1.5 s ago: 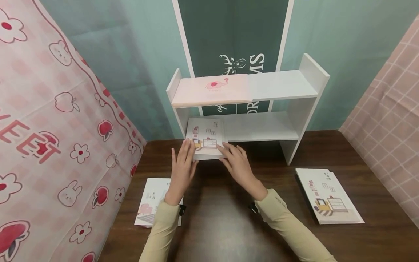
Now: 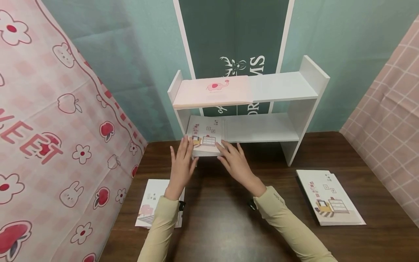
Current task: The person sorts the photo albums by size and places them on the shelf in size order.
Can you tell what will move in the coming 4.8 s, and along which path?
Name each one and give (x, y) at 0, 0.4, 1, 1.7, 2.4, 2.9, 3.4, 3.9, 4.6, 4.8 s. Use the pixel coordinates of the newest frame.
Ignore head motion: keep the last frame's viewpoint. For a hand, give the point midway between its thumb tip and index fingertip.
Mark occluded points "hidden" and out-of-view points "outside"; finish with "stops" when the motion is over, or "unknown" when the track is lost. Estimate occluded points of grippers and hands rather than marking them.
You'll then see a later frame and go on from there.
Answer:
right hand: (221, 151) (222, 151) (223, 150) (223, 148) (226, 153) (230, 158) (230, 163) (226, 168) (220, 177) (218, 179)

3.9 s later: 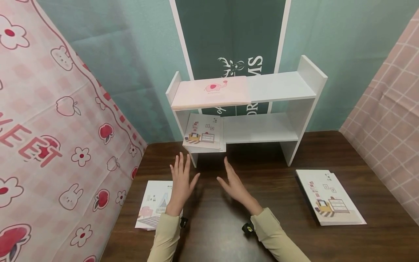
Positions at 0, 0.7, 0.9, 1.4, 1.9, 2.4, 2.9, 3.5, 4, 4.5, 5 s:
left hand: (197, 166) (197, 172) (197, 174) (194, 178) (190, 180) (189, 183) (180, 185) (177, 187) (172, 187) (168, 189) (164, 192)
right hand: (225, 169) (219, 178) (218, 180) (215, 183) (212, 186) (210, 189) (208, 192) (205, 195) (201, 199) stops

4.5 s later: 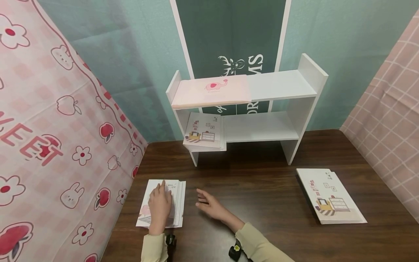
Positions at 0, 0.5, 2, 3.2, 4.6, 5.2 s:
small photo albums with blue curtain cover: (160, 203) (160, 203) (160, 203) (164, 203) (172, 198) (171, 198)
left hand: (169, 188) (164, 190) (148, 205) (150, 205) (156, 205) (157, 204)
right hand: (200, 199) (199, 199) (191, 207) (187, 208) (191, 203) (192, 201)

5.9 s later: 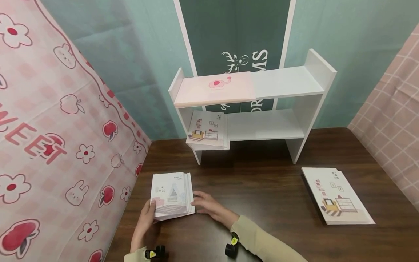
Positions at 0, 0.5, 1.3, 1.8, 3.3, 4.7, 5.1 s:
small photo albums with blue curtain cover: (172, 196) (175, 194) (175, 195) (177, 193) (185, 190) (189, 190) (191, 191)
left hand: (156, 202) (160, 200) (160, 203) (161, 202) (169, 201) (175, 202) (176, 202)
right hand: (195, 202) (195, 199) (194, 203) (195, 204) (204, 201) (211, 203) (212, 203)

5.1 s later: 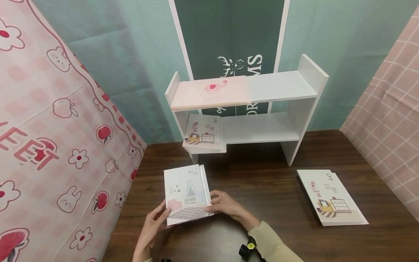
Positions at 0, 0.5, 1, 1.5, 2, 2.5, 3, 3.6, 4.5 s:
small photo albums with blue curtain cover: (187, 194) (190, 194) (192, 195) (194, 195) (195, 195) (196, 195) (197, 195) (200, 195) (203, 191)
left hand: (172, 207) (175, 207) (176, 207) (177, 207) (179, 208) (180, 208) (180, 208) (182, 208) (185, 203)
right hand: (209, 207) (212, 207) (214, 207) (215, 209) (217, 209) (218, 210) (220, 211) (222, 213) (226, 209)

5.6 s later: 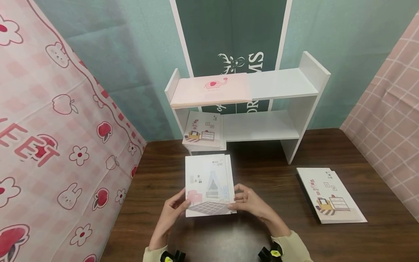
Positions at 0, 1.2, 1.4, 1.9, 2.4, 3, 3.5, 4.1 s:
small photo albums with blue curtain cover: (209, 185) (217, 182) (218, 182) (221, 181) (226, 180) (229, 180) (235, 178) (242, 176)
left hand: (192, 197) (199, 193) (200, 193) (203, 192) (208, 190) (211, 190) (217, 188) (223, 184)
right hand: (233, 203) (242, 201) (244, 201) (247, 200) (251, 200) (255, 200) (262, 199) (268, 197)

